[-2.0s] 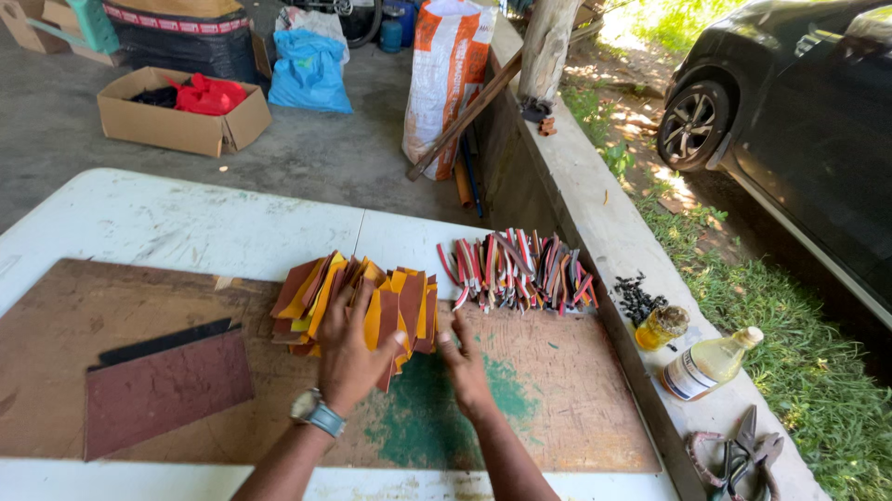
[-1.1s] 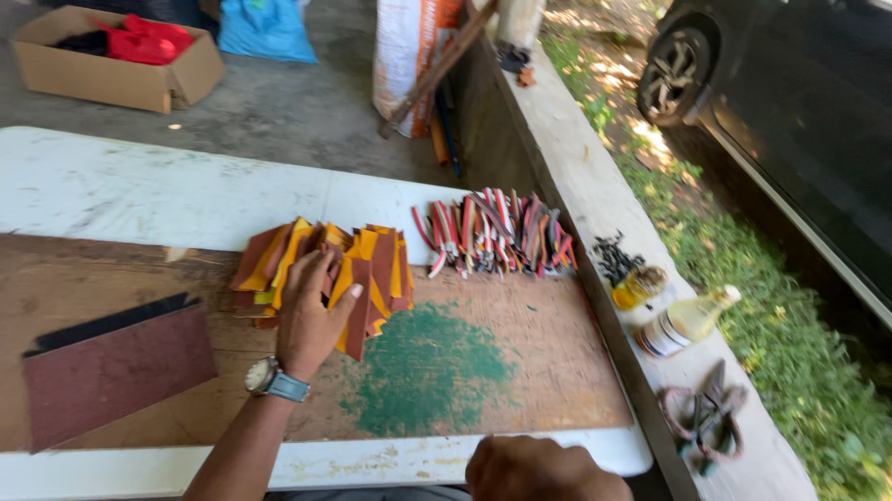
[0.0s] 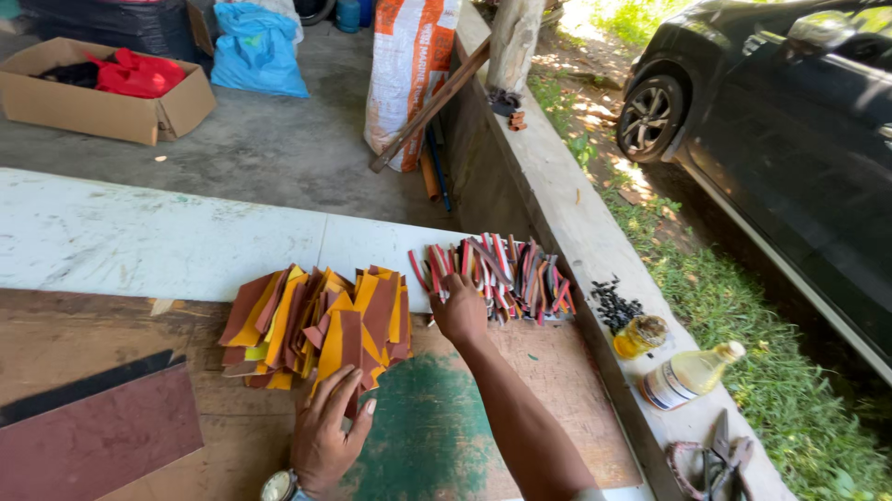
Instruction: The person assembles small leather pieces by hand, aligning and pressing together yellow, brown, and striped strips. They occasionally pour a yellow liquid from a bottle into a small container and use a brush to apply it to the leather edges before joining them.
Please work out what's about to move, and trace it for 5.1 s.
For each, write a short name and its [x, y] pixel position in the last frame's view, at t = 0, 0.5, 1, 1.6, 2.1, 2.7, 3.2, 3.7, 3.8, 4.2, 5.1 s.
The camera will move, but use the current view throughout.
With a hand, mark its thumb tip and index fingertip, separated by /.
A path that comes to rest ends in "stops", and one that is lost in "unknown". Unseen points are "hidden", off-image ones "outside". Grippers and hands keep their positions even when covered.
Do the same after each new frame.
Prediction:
yellow and brown leather piece: [341, 351] [345, 341] [344, 360] [327, 368] [328, 359] [316, 365] [318, 373] [310, 388] [320, 390] [329, 382] [371, 416]
yellow and brown leather piece: hidden hidden hidden hidden hidden hidden hidden [365, 347] [378, 360] [380, 356] [394, 395]
small bunch of striped strips: [449, 278] [465, 269] [545, 388] stops
left hand: [374, 405]/[359, 372] [367, 401]/[354, 372] [357, 379]/[334, 344] [354, 382]/[330, 343] [345, 388]/[314, 341] [301, 373]/[296, 352] [297, 366]/[297, 354] [287, 387]/[288, 376] [297, 387]/[299, 377] [310, 390]/[310, 369] [364, 417]/[366, 400]
right hand: [433, 297]/[446, 283] [464, 287]/[462, 280] [559, 433]/[562, 404] [366, 355]/[387, 320] [415, 414]/[432, 364] [448, 485]/[454, 454] [428, 439]/[435, 416] [380, 348]/[380, 353] [391, 362]/[389, 366] [391, 383]/[394, 361] [404, 424]/[406, 403]

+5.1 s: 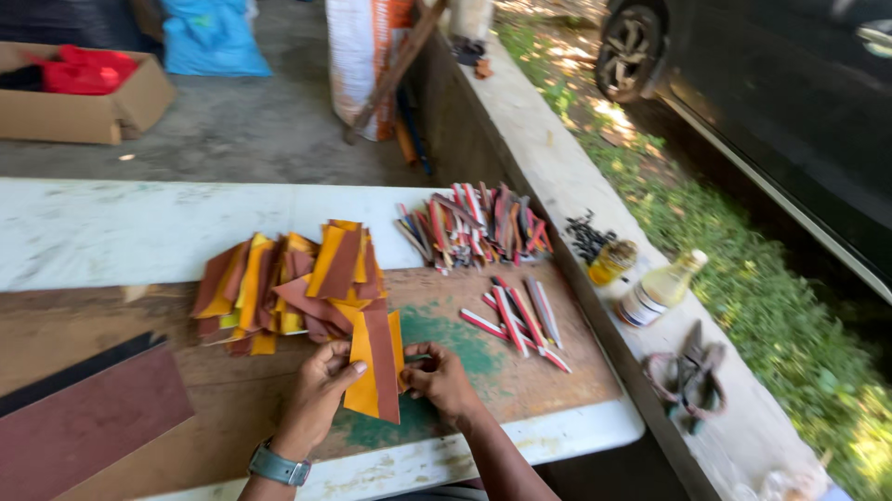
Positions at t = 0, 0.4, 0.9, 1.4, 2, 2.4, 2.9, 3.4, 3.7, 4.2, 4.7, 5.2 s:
yellow and brown leather piece: [372, 365] [392, 355] [434, 359] [436, 359] [431, 368] [409, 378] [372, 374] [440, 368] [439, 367] [444, 371] [447, 371] [442, 384]
yellow and brown leather piece: [394, 348] [418, 359] [407, 397] [407, 397] [413, 376] [417, 364] [421, 349] [418, 345] [417, 342] stops
red and white striped strip: [482, 323] [500, 325] [471, 358] [466, 364] [429, 353] [411, 365] [318, 378] [408, 375] [406, 374] [386, 338] [414, 392] [414, 390]
left hand: [365, 365]/[367, 352] [386, 359]/[388, 339] [429, 352]/[428, 336] [434, 354]/[434, 340] [422, 358]/[423, 349] [396, 363]/[392, 360] [296, 359]/[294, 349] [414, 355]/[411, 340] [412, 349]/[411, 339] [380, 328]/[368, 309] [414, 408]/[403, 395] [416, 385]/[420, 381]
right hand: [405, 372]/[407, 354] [495, 341]/[494, 331] [473, 348]/[474, 341] [465, 356]/[469, 332] [442, 375]/[452, 371] [422, 395]/[430, 386] [384, 392]/[396, 357] [454, 378]/[455, 352] [454, 376]/[458, 348] [447, 383]/[449, 355] [439, 374]/[437, 356] [436, 391]/[434, 368]

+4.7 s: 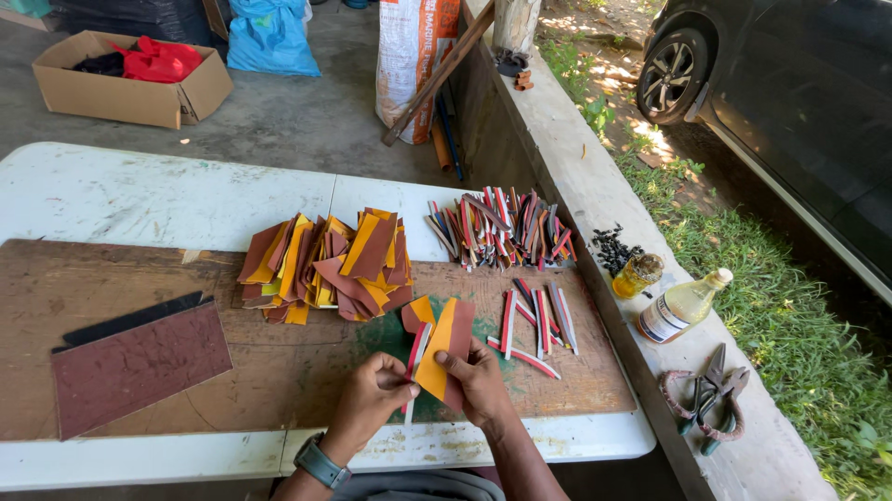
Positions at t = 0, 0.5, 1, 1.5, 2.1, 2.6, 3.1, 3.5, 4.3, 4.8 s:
yellow and brown leather piece: [447, 351] [442, 364] [463, 353] [418, 379] [402, 392] [413, 366] [426, 362] [423, 363] [413, 391] [416, 390]
red and white striped strip: [415, 366] [414, 364] [385, 343] [399, 369] [423, 368] [452, 359] [447, 360] [456, 358] [381, 382] [382, 378]
left hand: [414, 385]/[404, 373] [417, 363]/[420, 360] [370, 364]/[368, 345] [393, 361]/[386, 337] [410, 362]/[408, 358] [413, 352]/[415, 322] [427, 362]/[429, 316] [431, 364]/[428, 320] [388, 376]/[384, 359] [393, 395]/[396, 361]
right hand: [440, 353]/[438, 336] [436, 370]/[435, 348] [455, 357]/[456, 339] [413, 386]/[410, 366] [418, 406]/[430, 362] [450, 377]/[450, 356] [450, 379]/[451, 354] [454, 375]/[455, 358] [429, 386]/[433, 364] [429, 384]/[431, 363]

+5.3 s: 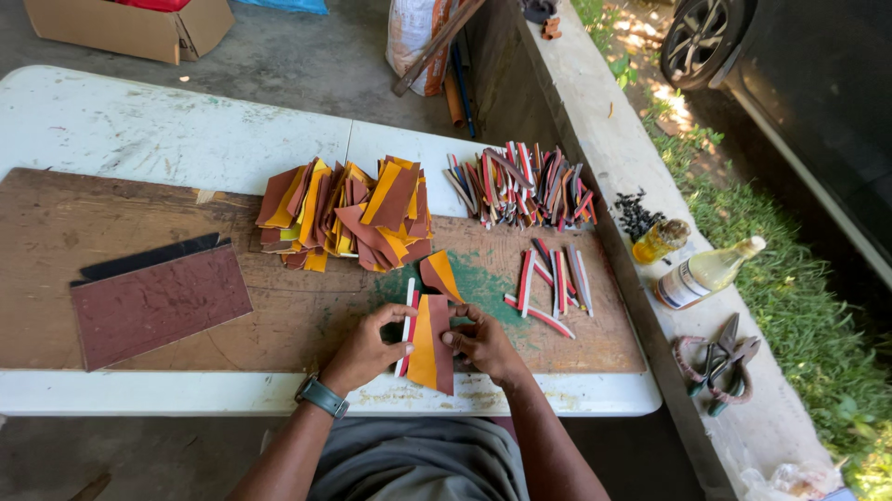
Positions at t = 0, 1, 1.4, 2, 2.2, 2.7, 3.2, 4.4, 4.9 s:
yellow and brown leather piece: [431, 344] [490, 332] [504, 339] [474, 328] [476, 349] [485, 348] [490, 340] stops
red and white striped strip: [407, 327] [487, 267] [519, 279] [519, 279] [505, 296] [468, 277] [460, 272] stops
small glass glue jar: [658, 242] [658, 242] [658, 242] [658, 242] [658, 242] [637, 248] [640, 244] [440, 338] [524, 349]
glue-crusted round jar lid: [673, 231] [673, 231] [673, 231] [673, 231] [673, 231] [655, 233] hidden hidden [585, 348]
left hand: [410, 347]/[413, 315] [456, 295]/[452, 264] [480, 339]/[476, 330] [453, 321]/[451, 310] [457, 329]/[459, 318] [482, 321]/[489, 306] [479, 335]/[486, 306] [459, 371]/[448, 323] [346, 315]/[303, 266]
right hand: [443, 338]/[447, 316] [506, 328]/[505, 315] [519, 339]/[523, 325] [524, 347]/[522, 325] [537, 336]/[544, 308] [605, 263]/[636, 227] [644, 240]/[637, 220] [521, 372]/[559, 308] [506, 363]/[539, 316]

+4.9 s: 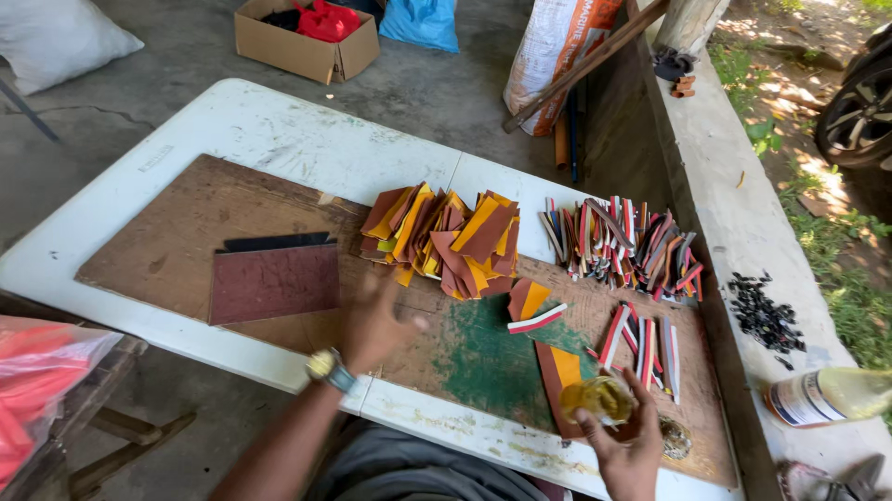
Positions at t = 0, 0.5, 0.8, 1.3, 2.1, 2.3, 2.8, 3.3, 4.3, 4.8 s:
yellow and brown leather piece: [560, 385] [560, 385] [568, 379] [521, 345] [484, 318] stops
small glass glue jar: [596, 402] [631, 381] [625, 379] [621, 372] hidden hidden hidden [616, 372] stops
glass bottle of yellow liquid: [829, 395] [829, 395] [829, 395] [829, 395] [753, 356] [756, 366] [729, 383] [744, 371] [757, 351] [757, 355]
small cream bottle stopper: outside outside outside outside [707, 337] [700, 353] [667, 370] [542, 390] [523, 391] [526, 387]
maroon rectangular sheet with black backing: [275, 280] [283, 247] hidden hidden hidden [234, 269] stops
left hand: [422, 325]/[392, 272] [349, 305]/[344, 285] [552, 384]/[543, 331] [518, 350]/[522, 339] [702, 350]/[683, 325] [712, 366]/[686, 349] [674, 363]/[653, 390] [547, 400]/[548, 386] [523, 400]/[521, 383] [518, 390]/[520, 378]
right hand: [573, 412]/[617, 371] [604, 394]/[646, 363] [606, 400]/[647, 361] [609, 400]/[614, 372] [726, 369]/[764, 321] [723, 379]/[747, 328] [717, 400]/[719, 345] [731, 385]/[730, 340] [734, 374]/[712, 339] [729, 373]/[709, 338]

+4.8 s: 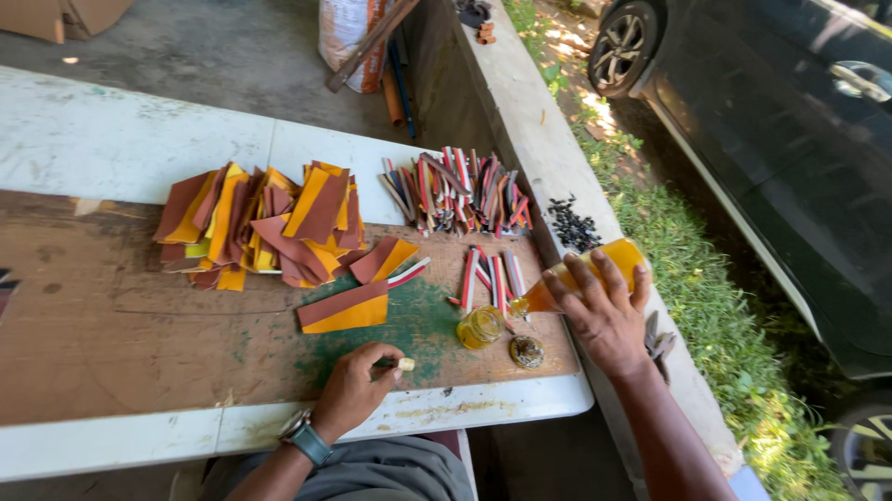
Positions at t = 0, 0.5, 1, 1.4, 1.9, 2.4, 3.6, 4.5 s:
small cream bottle stopper: [404, 363] [406, 361] [448, 323] [473, 313] [485, 310] [484, 307] [487, 306] [495, 305]
left hand: [396, 370]/[397, 356] [398, 368]/[398, 355] [439, 336]/[437, 319] [466, 324]/[465, 309] [476, 322]/[477, 307] [478, 319]/[477, 305] [480, 314]/[481, 301] [486, 314]/[486, 300]

